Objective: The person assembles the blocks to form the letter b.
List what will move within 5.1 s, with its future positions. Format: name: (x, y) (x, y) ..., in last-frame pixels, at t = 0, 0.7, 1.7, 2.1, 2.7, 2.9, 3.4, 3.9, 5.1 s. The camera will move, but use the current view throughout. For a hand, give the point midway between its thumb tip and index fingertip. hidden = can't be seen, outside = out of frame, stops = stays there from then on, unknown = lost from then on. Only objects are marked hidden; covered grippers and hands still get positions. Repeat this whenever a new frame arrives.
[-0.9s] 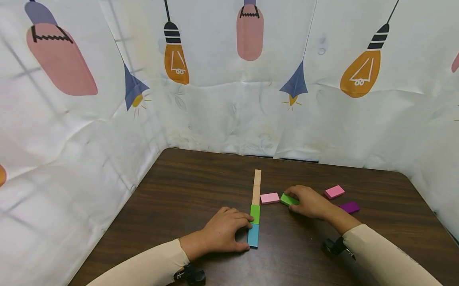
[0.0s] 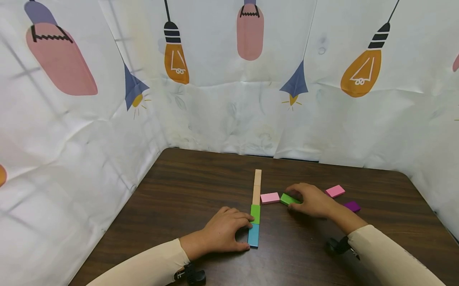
magenta block: hidden (321, 207) (321, 207) (321, 207) (317, 211) (315, 214) (310, 218) (308, 220) (305, 220)
right hand: (283, 200) (307, 200) (315, 210) (314, 211) (311, 215) (309, 217) (304, 222) (300, 224) (298, 224)

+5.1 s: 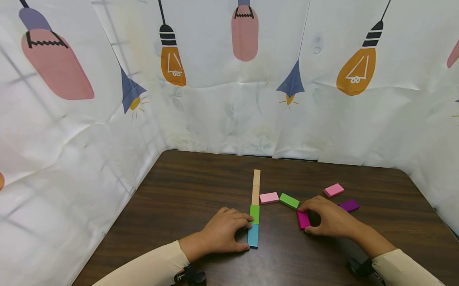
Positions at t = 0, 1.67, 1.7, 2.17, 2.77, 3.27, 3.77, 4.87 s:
pink block: (334, 190) (333, 190) (333, 190) (334, 190) (333, 190) (333, 191) (330, 196) (311, 211)
right hand: (297, 223) (327, 192) (327, 192) (325, 193) (325, 193) (324, 194) (321, 199) (302, 216)

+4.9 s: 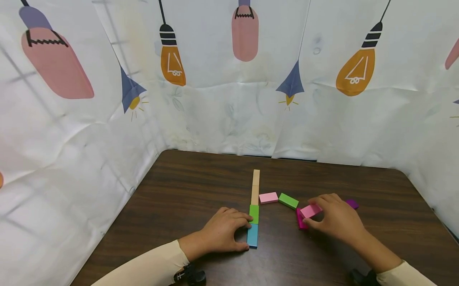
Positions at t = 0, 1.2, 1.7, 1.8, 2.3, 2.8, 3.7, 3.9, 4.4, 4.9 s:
pink block: (311, 211) (289, 224) (282, 228) (281, 229) (276, 233) (271, 237) stops
right hand: (301, 216) (281, 229) (273, 233) (272, 234) (268, 240) (265, 242) (270, 239) (281, 227) (314, 206) (330, 204)

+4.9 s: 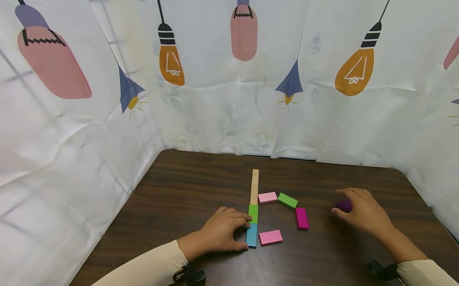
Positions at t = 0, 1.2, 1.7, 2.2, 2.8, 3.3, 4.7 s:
purple block: (345, 206) (345, 206) (333, 209) (320, 217) (310, 221) (301, 226) (291, 230)
right hand: (329, 204) (338, 207) (325, 212) (311, 219) (302, 225) (293, 230) (283, 236)

